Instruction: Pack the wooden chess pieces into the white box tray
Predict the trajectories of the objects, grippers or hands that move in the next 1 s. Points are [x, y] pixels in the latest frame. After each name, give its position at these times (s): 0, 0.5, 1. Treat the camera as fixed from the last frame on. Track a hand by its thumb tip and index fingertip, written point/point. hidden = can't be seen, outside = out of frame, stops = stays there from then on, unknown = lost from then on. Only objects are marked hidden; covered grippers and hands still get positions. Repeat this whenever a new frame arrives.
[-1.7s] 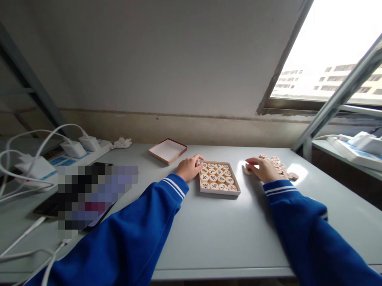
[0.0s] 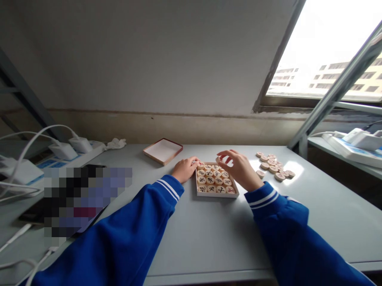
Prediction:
round wooden chess piece: [219, 160] [209, 165] [209, 165]
round wooden chess piece: [260, 173] [260, 173] [250, 168]
right hand: [220, 161]/[218, 157] [222, 164]/[217, 158] [245, 167]/[248, 168]

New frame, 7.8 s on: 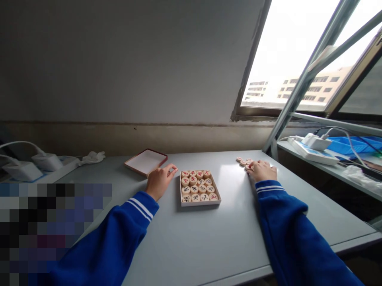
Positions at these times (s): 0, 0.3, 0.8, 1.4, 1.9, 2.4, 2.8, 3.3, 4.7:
round wooden chess piece: [248, 168] [231, 173] [200, 179] [198, 175] stops
round wooden chess piece: hidden hidden hidden hidden hidden [243, 164] [233, 169] [211, 176] [203, 170]
left hand: [177, 170]/[175, 172] [178, 170]/[173, 180] [176, 171]/[175, 169] [173, 183]/[174, 171] [151, 207]/[169, 203] [190, 182]/[177, 195] [185, 187]/[177, 197] [183, 184]/[179, 193] [177, 177]/[175, 185]
right hand: [247, 168]/[249, 168] [231, 170]/[233, 170] [202, 183]/[202, 176] [224, 166]/[222, 165] [242, 163]/[241, 161] [244, 166]/[242, 157] [232, 167]/[233, 167] [209, 180]/[210, 176] [242, 168]/[243, 170]

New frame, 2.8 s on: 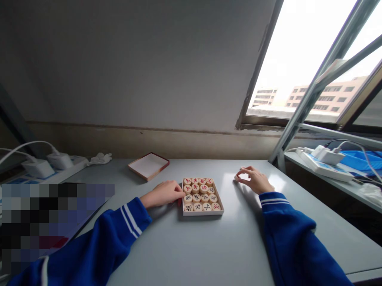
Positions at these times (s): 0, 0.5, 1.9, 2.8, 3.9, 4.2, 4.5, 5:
round wooden chess piece: [237, 179] [213, 185] [205, 178] stops
round wooden chess piece: hidden hidden [250, 179] [184, 183] stops
round wooden chess piece: hidden [246, 175] [246, 175] [246, 175] [245, 174] [221, 174] [199, 183] [192, 184]
left hand: [186, 194]/[178, 204] [184, 191]/[180, 200] [179, 184]/[177, 192] [182, 177]/[176, 188] [182, 182]/[176, 190] stops
right hand: [236, 177]/[237, 177] [211, 189]/[212, 185] [247, 178]/[247, 181] [185, 187]/[188, 183] [247, 173]/[250, 174] [219, 173]/[222, 173] [195, 187]/[198, 183] [195, 185]/[195, 183]

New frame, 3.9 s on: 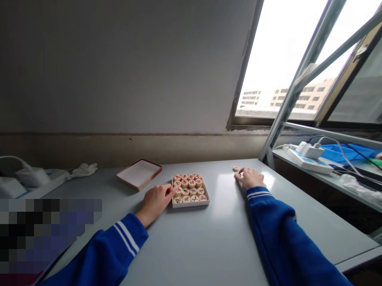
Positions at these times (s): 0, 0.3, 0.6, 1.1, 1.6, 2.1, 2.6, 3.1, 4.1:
round wooden chess piece: [238, 175] [214, 177] [193, 188] [186, 190] stops
round wooden chess piece: [236, 169] [236, 169] [236, 169] [236, 169] [234, 170] [201, 182] [193, 188] stops
round wooden chess piece: hidden hidden [249, 184] [249, 184] [249, 184] [249, 184] [249, 184] [236, 186] [202, 190]
left hand: [175, 188]/[169, 198] [173, 187]/[170, 196] [173, 187]/[170, 196] [173, 188]/[169, 196] [172, 190]/[172, 186] [172, 190]/[172, 187] [172, 190]/[170, 188] [171, 189]/[170, 191] [172, 189]/[170, 193]
right hand: [239, 173]/[242, 174] [213, 176]/[215, 175] [189, 193]/[193, 189] [190, 190]/[189, 188] [233, 171]/[232, 166] [200, 187]/[198, 183] [193, 192]/[190, 187] [237, 173]/[238, 168] [204, 191]/[202, 184]

